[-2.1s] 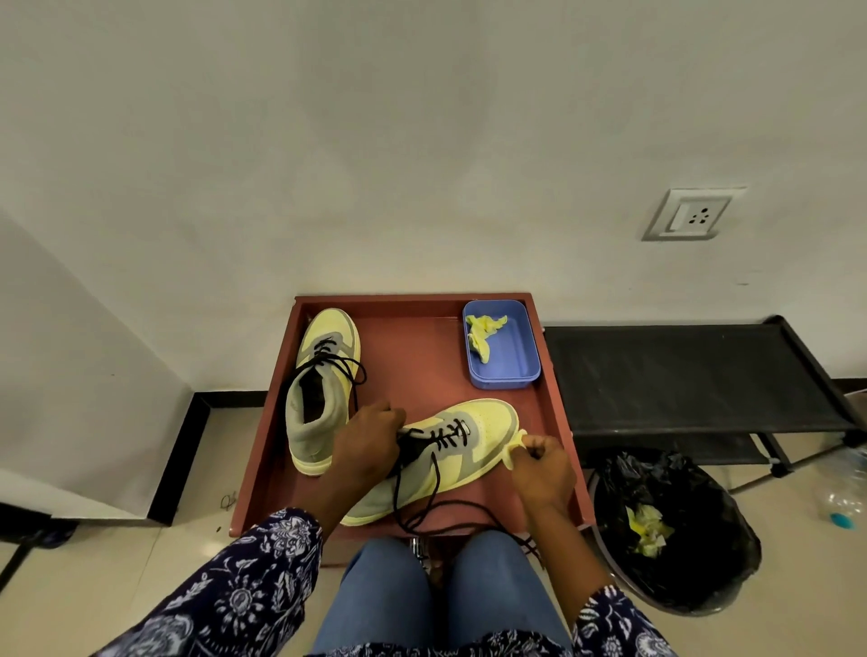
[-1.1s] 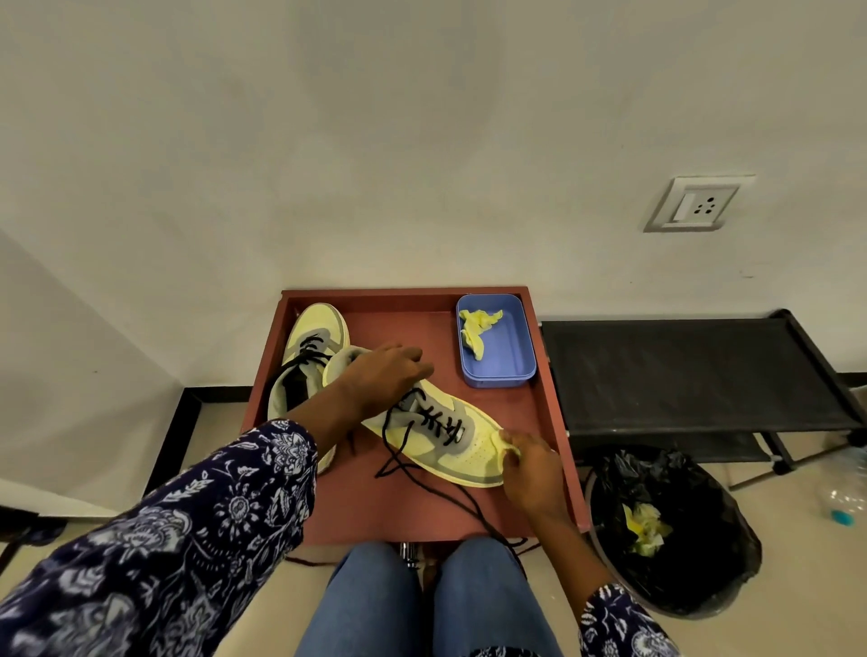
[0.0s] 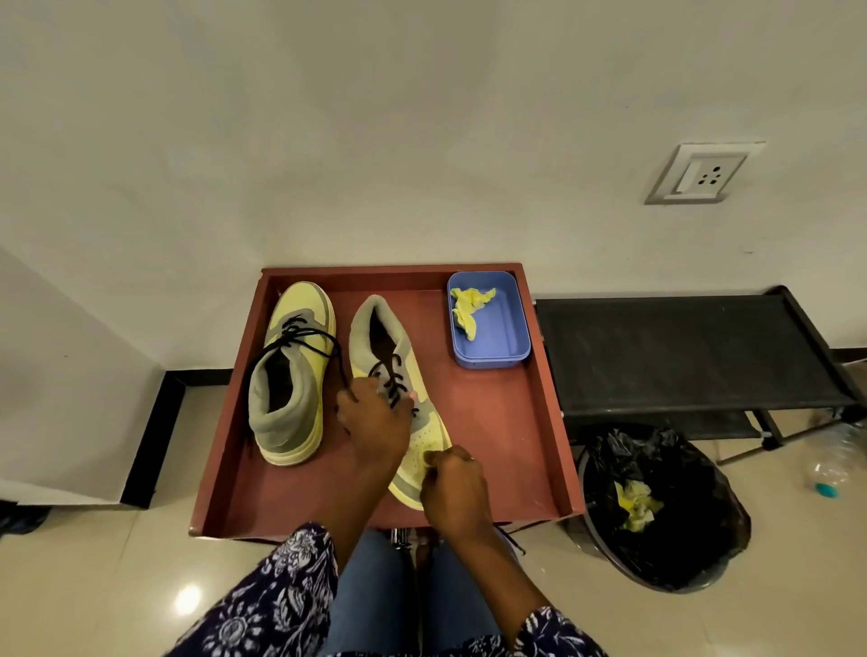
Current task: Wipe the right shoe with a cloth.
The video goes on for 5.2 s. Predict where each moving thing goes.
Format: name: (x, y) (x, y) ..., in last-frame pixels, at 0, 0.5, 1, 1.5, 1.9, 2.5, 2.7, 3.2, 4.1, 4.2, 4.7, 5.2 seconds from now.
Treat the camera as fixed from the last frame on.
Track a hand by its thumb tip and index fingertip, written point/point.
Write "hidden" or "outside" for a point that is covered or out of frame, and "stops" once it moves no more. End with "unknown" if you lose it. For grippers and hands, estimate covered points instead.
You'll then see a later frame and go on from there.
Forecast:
small crumpled yellow cloth: (429, 465) (441, 470) (422, 486) (425, 429) (424, 409) (416, 441) (425, 395) (407, 364) (415, 422) (422, 415) (426, 400) (418, 462)
left hand: (409, 398)/(374, 388) (404, 408)/(385, 402) (395, 413)/(383, 414) (395, 412)/(380, 410) (395, 413)/(383, 413) (391, 420)/(378, 411) (388, 420)/(378, 409) (387, 419)/(376, 407) stops
right hand: (440, 466)/(426, 451) (452, 468)/(445, 446) (431, 487)/(426, 470) (428, 430)/(420, 413) (425, 414)/(420, 398) (422, 442)/(419, 422) (428, 394)/(422, 378) (411, 375)/(408, 356) (425, 429)/(420, 408) (427, 423)/(427, 404) (430, 411)/(419, 395) (428, 470)/(416, 469)

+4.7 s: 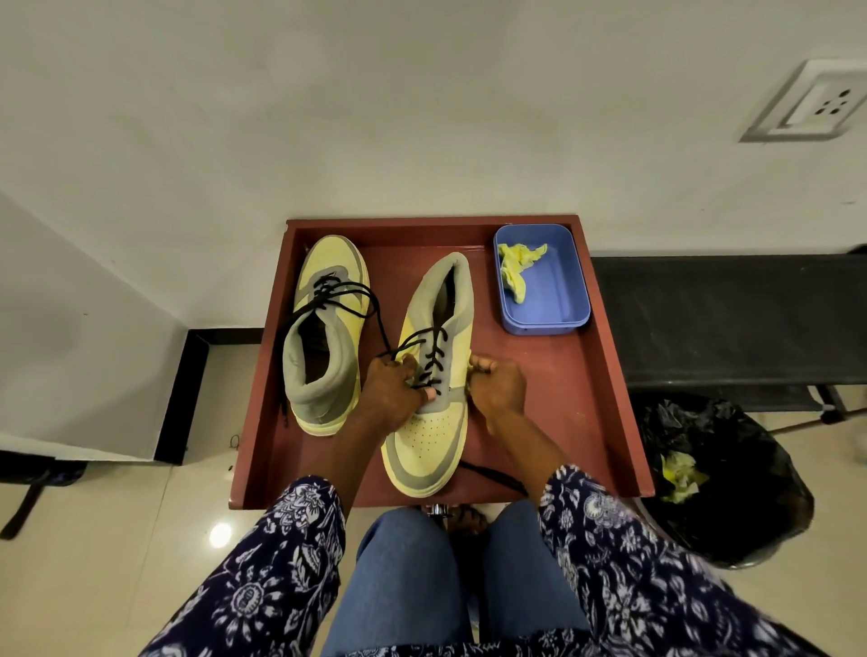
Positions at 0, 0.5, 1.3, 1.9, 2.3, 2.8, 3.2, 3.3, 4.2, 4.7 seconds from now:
yellow and grey sneaker with black laces: (433, 370) (433, 369) (434, 368) (430, 368) (419, 382) (423, 405) stops
small crumpled yellow cloth: (471, 368) (465, 436) (462, 440) (463, 411) (435, 434) (445, 457) (510, 389) (510, 374) (502, 379) (493, 372)
left hand: (433, 389)/(415, 369) (434, 388)/(414, 371) (434, 385)/(416, 364) (437, 385)/(418, 374) (426, 394)/(402, 394) (417, 423)/(404, 380) (460, 392)/(418, 350) (461, 391)/(439, 354) (440, 379)/(432, 373) (439, 380)/(430, 375)
right hand: (476, 381)/(462, 363) (476, 444)/(462, 443) (467, 446)/(459, 425) (465, 416)/(449, 406) (444, 433)/(431, 421) (449, 460)/(442, 444) (512, 392)/(515, 371) (510, 380)/(514, 354) (504, 376)/(504, 362) (497, 375)/(495, 363)

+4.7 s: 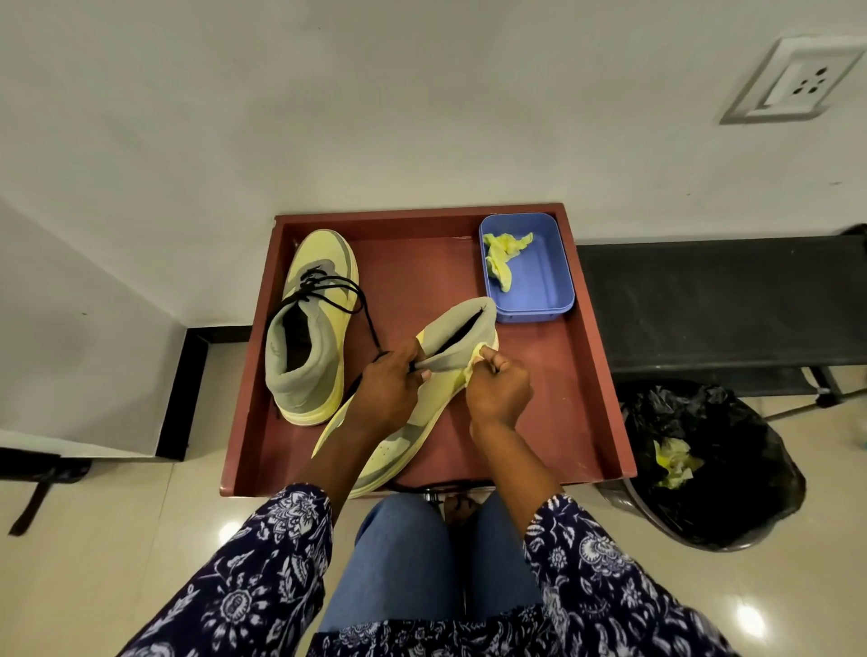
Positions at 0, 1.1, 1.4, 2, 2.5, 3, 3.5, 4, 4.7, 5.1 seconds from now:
small crumpled yellow cloth: (478, 359) (496, 334) (495, 343) (496, 333) (481, 355) (480, 367) (498, 342) (473, 376) (496, 341) (490, 346)
right hand: (481, 362)/(481, 351) (498, 342)/(483, 333) (497, 354)/(489, 337) (501, 349)/(482, 348) (476, 367)/(476, 347) (477, 373)/(477, 356) (501, 343)/(495, 328) (480, 378)/(485, 361) (497, 350)/(487, 336) (490, 352)/(482, 353)

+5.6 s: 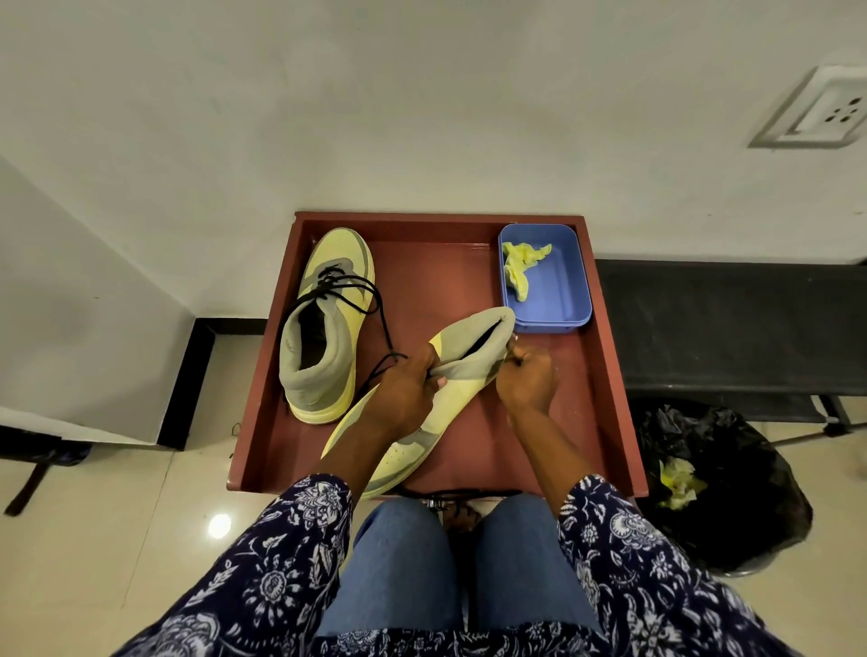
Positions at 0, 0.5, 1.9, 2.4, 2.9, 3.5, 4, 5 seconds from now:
yellow and grey sneaker with black laces: (421, 397) (425, 398) (452, 341) (444, 354) (445, 360) (442, 356) stops
small crumpled yellow cloth: (512, 351) (486, 382) (529, 411) (512, 418) (490, 446) (463, 435) (463, 439) (510, 402)
left hand: (440, 375)/(430, 372) (441, 375)/(433, 371) (461, 316)/(465, 319) (438, 338)/(454, 330) (496, 414)/(485, 391) (488, 398)/(486, 387) (488, 399)/(481, 392) (480, 394)/(473, 393)
right hand: (514, 367)/(498, 368) (489, 384)/(487, 371) (519, 420)/(519, 396) (505, 428)/(502, 405) (481, 449)/(482, 435) (454, 432)/(464, 429) (464, 433)/(476, 435) (512, 408)/(508, 387)

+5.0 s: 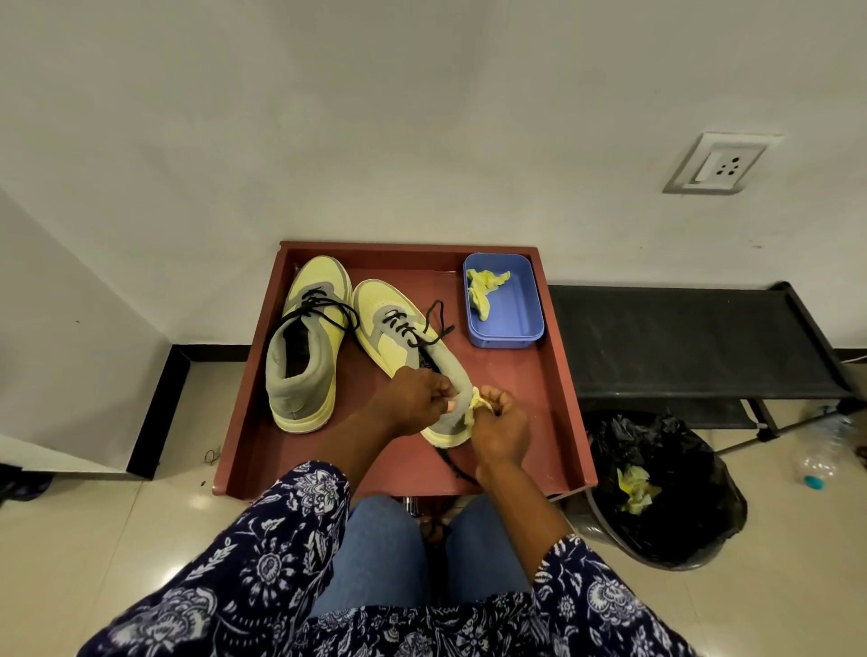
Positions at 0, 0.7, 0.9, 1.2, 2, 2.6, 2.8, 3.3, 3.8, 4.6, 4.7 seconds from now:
small crumpled yellow cloth: (475, 405) (474, 403) (477, 402) (454, 443) (445, 440) (459, 434) (457, 438) (451, 446) (450, 383) (455, 427) (456, 430)
left hand: (449, 397)/(443, 397) (450, 395)/(455, 379) (451, 394)/(455, 380) (451, 396)/(455, 381) (451, 399)/(453, 385) (445, 412)/(434, 406) (438, 419)/(436, 408) (439, 435)/(430, 408) (448, 428)/(436, 412) (434, 426)/(437, 402) (435, 425)/(437, 402)
right hand: (477, 410)/(474, 392) (476, 411)/(467, 389) (477, 416)/(469, 394) (462, 440)/(456, 429) (448, 437)/(453, 428) (448, 443)/(446, 424) (444, 446)/(444, 426) (446, 451)/(439, 428) (450, 389)/(439, 374) (454, 432)/(445, 409) (454, 433)/(444, 410)

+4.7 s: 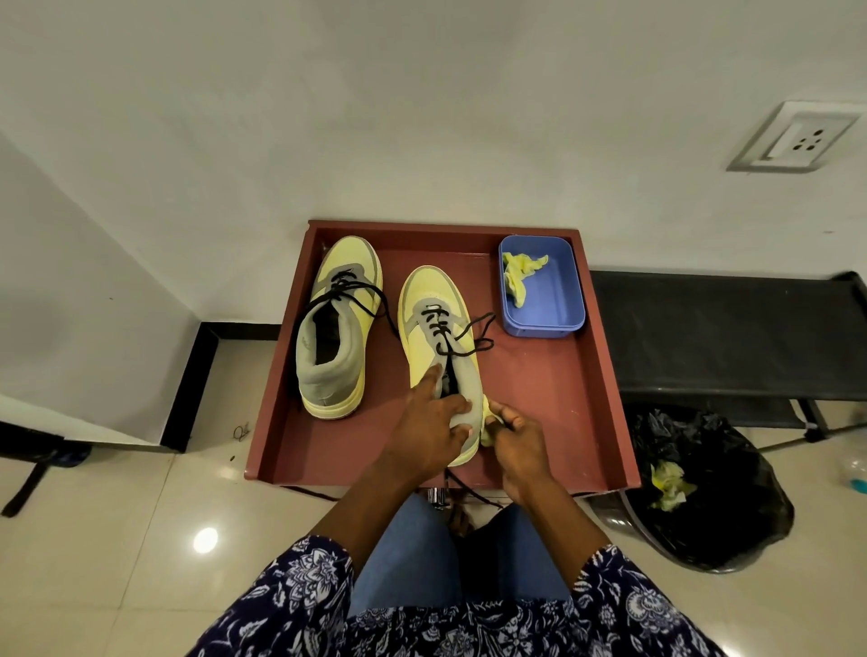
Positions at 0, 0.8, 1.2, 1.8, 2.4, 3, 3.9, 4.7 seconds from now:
small crumpled yellow cloth: (489, 421) (484, 370) (486, 420) (478, 354) (481, 396) (474, 379) (475, 396) (474, 404)
left hand: (470, 418)/(473, 393) (470, 418)/(472, 392) (468, 416)/(470, 392) (470, 415)/(472, 391) (469, 418)/(466, 398) (469, 421)/(463, 407) (458, 431)/(413, 389) (458, 436)/(417, 406)
right hand: (488, 425)/(477, 400) (481, 375)/(473, 360) (484, 419)/(481, 398) (474, 364)/(463, 352) (483, 400)/(477, 376) (486, 391)/(471, 369) (487, 402)/(471, 379) (491, 410)/(472, 391)

